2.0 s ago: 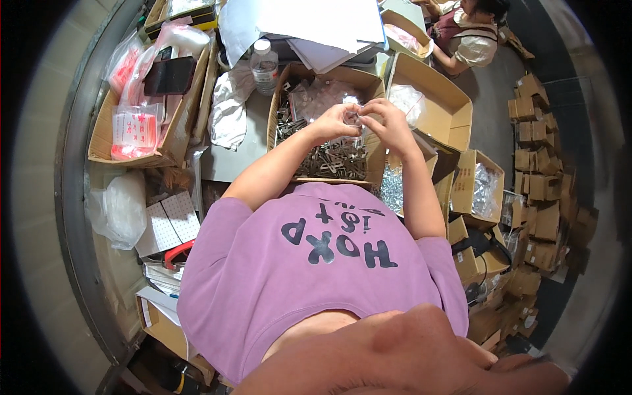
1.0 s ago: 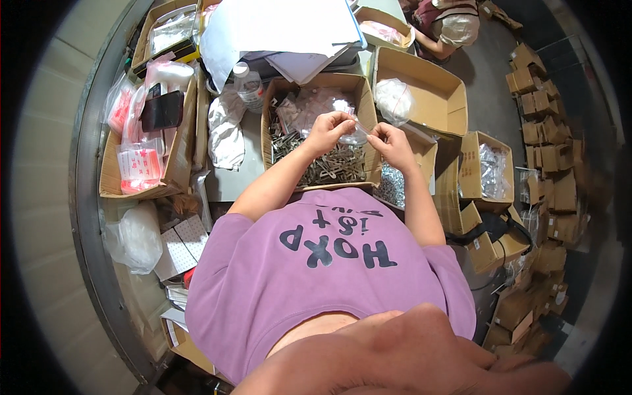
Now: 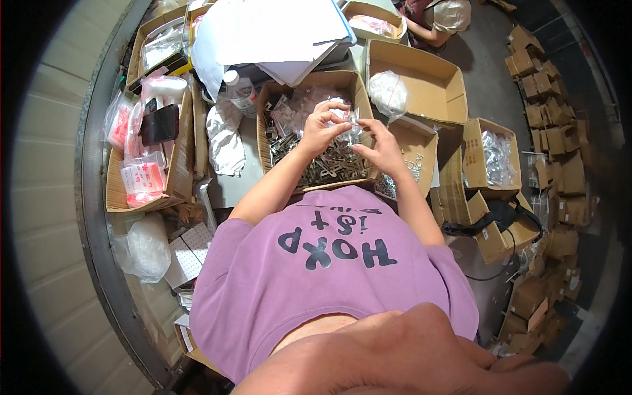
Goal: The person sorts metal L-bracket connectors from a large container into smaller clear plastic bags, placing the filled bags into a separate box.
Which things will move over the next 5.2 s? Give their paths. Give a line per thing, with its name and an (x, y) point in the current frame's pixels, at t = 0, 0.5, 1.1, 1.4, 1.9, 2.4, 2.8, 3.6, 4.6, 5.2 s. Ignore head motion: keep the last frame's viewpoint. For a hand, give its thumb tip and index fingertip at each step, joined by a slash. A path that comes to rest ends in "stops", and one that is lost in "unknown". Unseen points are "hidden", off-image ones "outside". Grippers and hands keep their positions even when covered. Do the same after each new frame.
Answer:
small clear zip bag: (348, 126) (348, 135) (347, 133) (349, 130) (336, 113) (337, 112) (343, 124) (354, 142) (348, 132) (351, 138)
left hand: (349, 129)/(344, 127) (350, 131)/(350, 129) (348, 136)/(344, 128) (348, 141)/(351, 118) (341, 123)/(336, 110) (343, 124)/(338, 111) (353, 139)/(350, 125) (355, 143)/(358, 133) (353, 142)/(355, 129) (359, 155)/(361, 133)
right hand: (358, 144)/(363, 125) (363, 127)/(368, 115) (352, 142)/(351, 131) (352, 153)/(344, 142) (353, 145)/(356, 150) (354, 144)/(352, 141) (362, 133)/(365, 129) (362, 138)/(364, 136) (402, 140)/(402, 135) (405, 157)/(407, 153)

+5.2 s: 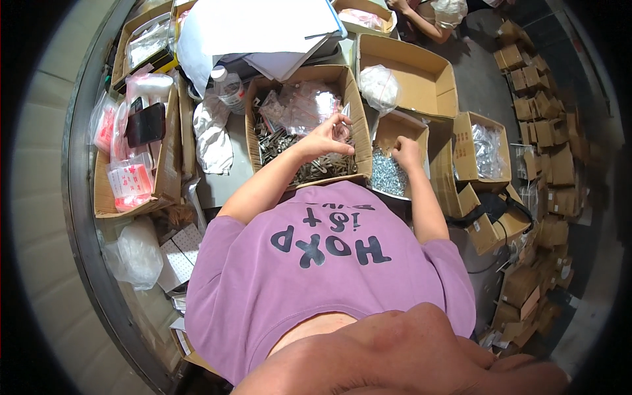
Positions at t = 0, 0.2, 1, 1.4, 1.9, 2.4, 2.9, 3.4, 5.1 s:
small clear zip bag: (342, 132) (344, 135) (342, 133) (341, 131) (345, 136) (351, 134) (349, 129) (390, 123) hidden
left hand: (351, 150)/(352, 127) (350, 153)/(355, 130) (348, 149)/(354, 131) (349, 148)/(353, 129) (347, 150)/(357, 130) (349, 129)/(350, 132) (342, 121)/(343, 125) (331, 116)/(329, 114) (342, 121)/(340, 122)
right hand: (396, 150)/(397, 146) (380, 140)/(381, 136) (380, 93)/(379, 85) (389, 93)/(393, 90) (353, 145)/(350, 136) (360, 137)/(363, 132) (361, 138)/(365, 137) (409, 127)/(411, 132) (355, 123)/(355, 113)

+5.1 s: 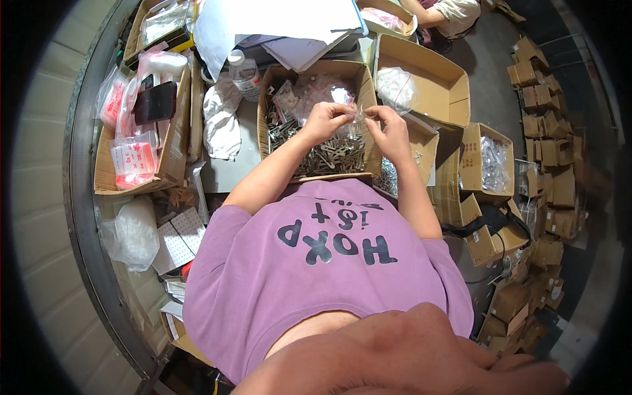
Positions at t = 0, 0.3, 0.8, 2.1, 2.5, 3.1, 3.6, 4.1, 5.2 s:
small clear zip bag: (354, 122) (352, 122) (342, 107) (338, 101) (346, 121) (350, 122) (350, 122) (354, 130) (355, 131)
metal L-bracket: hidden hidden hidden (361, 131) (349, 120) hidden hidden hidden hidden
left hand: (355, 119)/(352, 119) (353, 125)/(354, 116) (342, 114)/(340, 100) (342, 108)/(335, 94) (356, 136)/(358, 117) (359, 137)/(361, 116) (360, 137)/(361, 116) (362, 147)/(366, 126) (365, 147)/(367, 128)
right hand: (368, 122)/(369, 111) (359, 132)/(357, 120) (359, 120)/(360, 112) (367, 132)/(365, 128) (356, 120)/(356, 113) (401, 148)/(401, 142) (395, 155)/(395, 150) (389, 137)/(389, 131) (407, 92)/(406, 89)

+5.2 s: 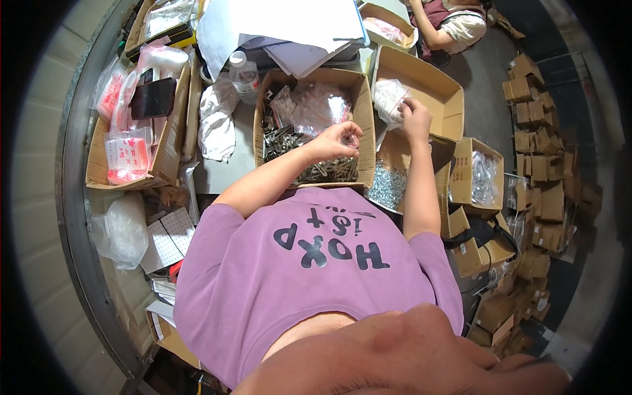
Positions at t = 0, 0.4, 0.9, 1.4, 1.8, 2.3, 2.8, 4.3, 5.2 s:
small clear zip bag: (350, 140) (349, 140) (348, 139) (350, 139) (350, 139) (358, 142) (358, 150) hidden hidden
small clear zip bag: hidden hidden hidden hidden hidden hidden hidden (360, 123) (351, 133)
left hand: (359, 157)/(362, 138) (357, 157)/(361, 138) (357, 155)/(359, 136) (358, 154)/(361, 136) (357, 156)/(361, 136) (358, 153)/(365, 139) (357, 142)/(357, 142) (348, 126)/(351, 117) (353, 138)/(348, 135)
right hand: (403, 104)/(402, 101) (400, 106)/(400, 104) (386, 103)/(395, 95) (389, 102)/(390, 92) (390, 125)/(395, 119) (364, 155)/(365, 148) (362, 149)/(365, 146) (358, 134)/(372, 116) (365, 140)/(363, 130)

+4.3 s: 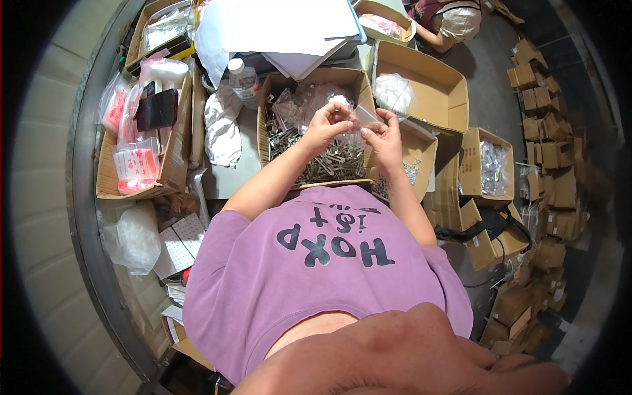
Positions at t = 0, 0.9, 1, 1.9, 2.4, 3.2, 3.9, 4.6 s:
small clear zip bag: (362, 119) (355, 130) (351, 129) (342, 111) (344, 122) (340, 114) (351, 134) (355, 142)
metal L-bracket: hidden hidden hidden (343, 156) (356, 128) (369, 115) hidden hidden
left hand: (351, 124)/(353, 114) (357, 135)/(353, 132) (356, 134)/(348, 130) (342, 121)/(339, 107) (352, 134)/(352, 122) (352, 126)/(347, 112) (360, 150)/(360, 135) (361, 157)/(361, 143)
right hand: (362, 131)/(375, 112) (369, 137)/(365, 127) (367, 138)/(361, 130) (352, 155)/(349, 155) (360, 131)/(362, 125) (379, 118)/(382, 117) (398, 149)/(398, 145) (389, 146)/(389, 143)

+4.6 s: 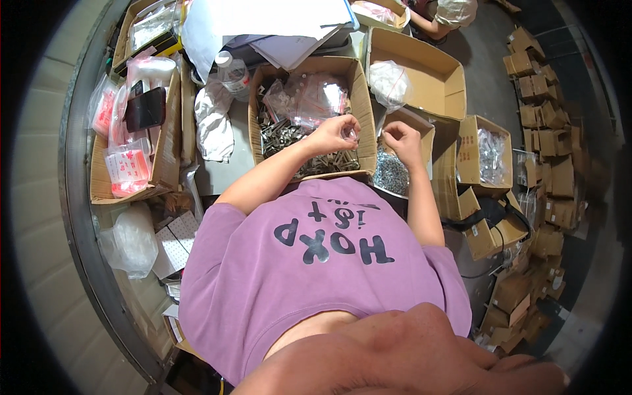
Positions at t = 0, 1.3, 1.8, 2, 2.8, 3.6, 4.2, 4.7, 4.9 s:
small clear zip bag: (350, 132) (349, 132) (356, 128) (354, 131) (443, 124) hidden hidden hidden hidden
small clear zip bag: hidden hidden hidden hidden hidden (338, 105) (338, 102) (311, 101) (334, 102)
left hand: (356, 147)/(356, 133) (356, 148)/(357, 131) (353, 127)/(355, 122) (350, 122)/(351, 124) (325, 119)/(323, 107) (336, 104)/(335, 96) (331, 98)/(324, 95) (312, 83)/(309, 88) (331, 95)/(326, 92)
right hand: (384, 135)/(384, 132) (376, 114)/(377, 105) (363, 134)/(366, 129) (360, 131)/(363, 127) (466, 129)/(466, 136) (346, 115)/(347, 101) (354, 102)/(351, 103) (359, 96)/(359, 86) (353, 104)/(353, 94)

